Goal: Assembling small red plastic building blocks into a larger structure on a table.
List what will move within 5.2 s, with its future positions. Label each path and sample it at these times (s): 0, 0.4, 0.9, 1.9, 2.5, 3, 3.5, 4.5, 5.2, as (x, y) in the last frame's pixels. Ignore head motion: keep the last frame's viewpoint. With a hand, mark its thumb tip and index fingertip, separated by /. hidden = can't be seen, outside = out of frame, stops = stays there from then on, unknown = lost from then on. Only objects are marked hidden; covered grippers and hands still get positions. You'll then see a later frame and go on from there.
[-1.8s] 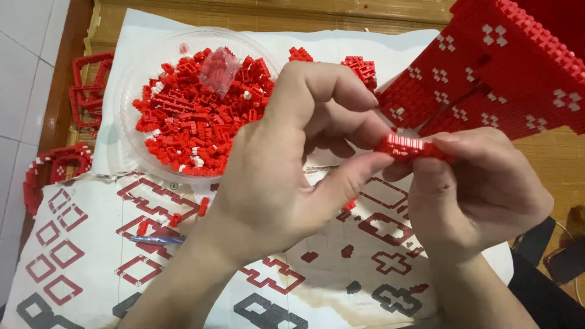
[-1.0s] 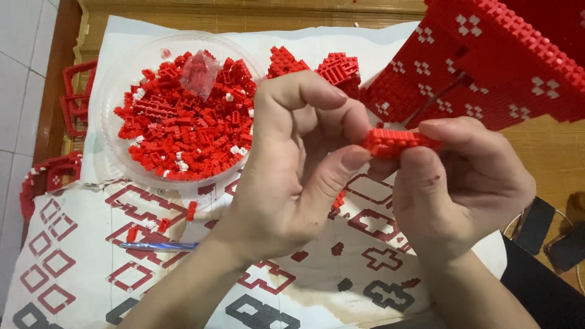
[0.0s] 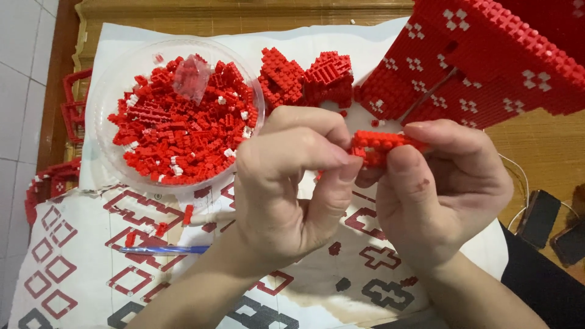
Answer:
red rectangular block frame: (384, 147) (386, 146) (385, 149) (386, 147) (380, 146) (378, 149) (376, 157) (363, 159) (353, 133)
left hand: (350, 161)/(349, 160) (353, 159)/(341, 140) (349, 157)/(309, 125) (350, 154)/(315, 150) (341, 151)/(316, 143) (362, 157)/(357, 121) (361, 167)/(360, 130) (350, 166)/(361, 138) (347, 140)/(353, 126)
right hand: (406, 153)/(419, 133) (408, 155)/(424, 145) (407, 157)/(423, 148) (408, 160)/(426, 150) (397, 163)/(419, 151) (420, 137)/(418, 122) (391, 147)/(398, 135) (377, 158)/(388, 147) (355, 144)/(369, 127)

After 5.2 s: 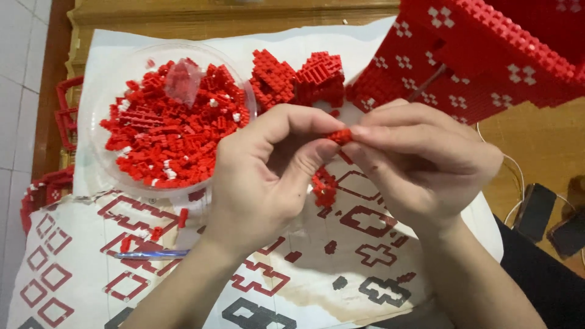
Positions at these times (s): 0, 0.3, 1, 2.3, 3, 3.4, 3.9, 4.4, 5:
red rectangular block frame: (342, 137) (360, 147) (475, 152) (403, 135) (375, 152) (365, 156) (360, 154) (366, 159) (367, 164)
left hand: (335, 144)/(341, 130) (339, 146)/(340, 134) (339, 155)/(340, 157) (340, 158)/(351, 146) (346, 174)/(354, 160) (340, 178)/(346, 161) (330, 178)/(303, 167) (343, 191)/(308, 164) (342, 185)/(293, 161)
right hand: (345, 147)/(358, 131) (348, 167)/(369, 124) (466, 175)/(491, 131) (392, 176)/(428, 107) (370, 188)/(395, 123) (362, 184)/(385, 128) (356, 183)/(373, 136) (364, 190)/(381, 137) (366, 189)/(381, 139)

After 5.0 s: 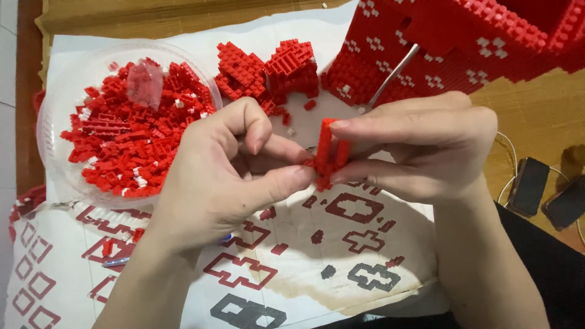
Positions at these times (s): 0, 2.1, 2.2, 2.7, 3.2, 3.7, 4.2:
red rectangular block frame: (330, 153) (339, 118) (343, 112) (352, 108) (360, 77) (351, 118) (346, 145)
left hand: (307, 176)/(254, 156) (309, 195)/(308, 194) (305, 177)/(305, 173) (287, 165)/(299, 152) (317, 163)/(332, 145) (285, 150)/(307, 118) (326, 149)/(327, 117)
right hand: (333, 179)/(340, 125) (377, 150)/(374, 108) (372, 144)/(368, 106) (369, 126)/(354, 101) (369, 81)/(359, 59) (354, 123)/(342, 106) (341, 154)/(332, 136)

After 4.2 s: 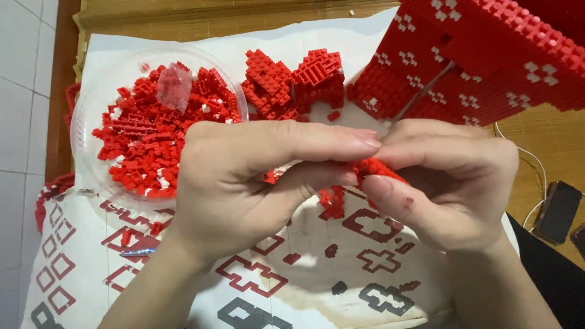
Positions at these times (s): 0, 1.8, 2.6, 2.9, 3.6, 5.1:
red rectangular block frame: (377, 172) (392, 143) (389, 144) (390, 148) (386, 145) (372, 150)
left hand: (356, 175)/(361, 144) (448, 233)/(442, 207) unknown
right hand: (369, 179)/(360, 159) (373, 140)/(377, 121) (371, 127)/(378, 107) (370, 149)/(377, 129) (369, 144)/(375, 131) (360, 146)/(370, 135)

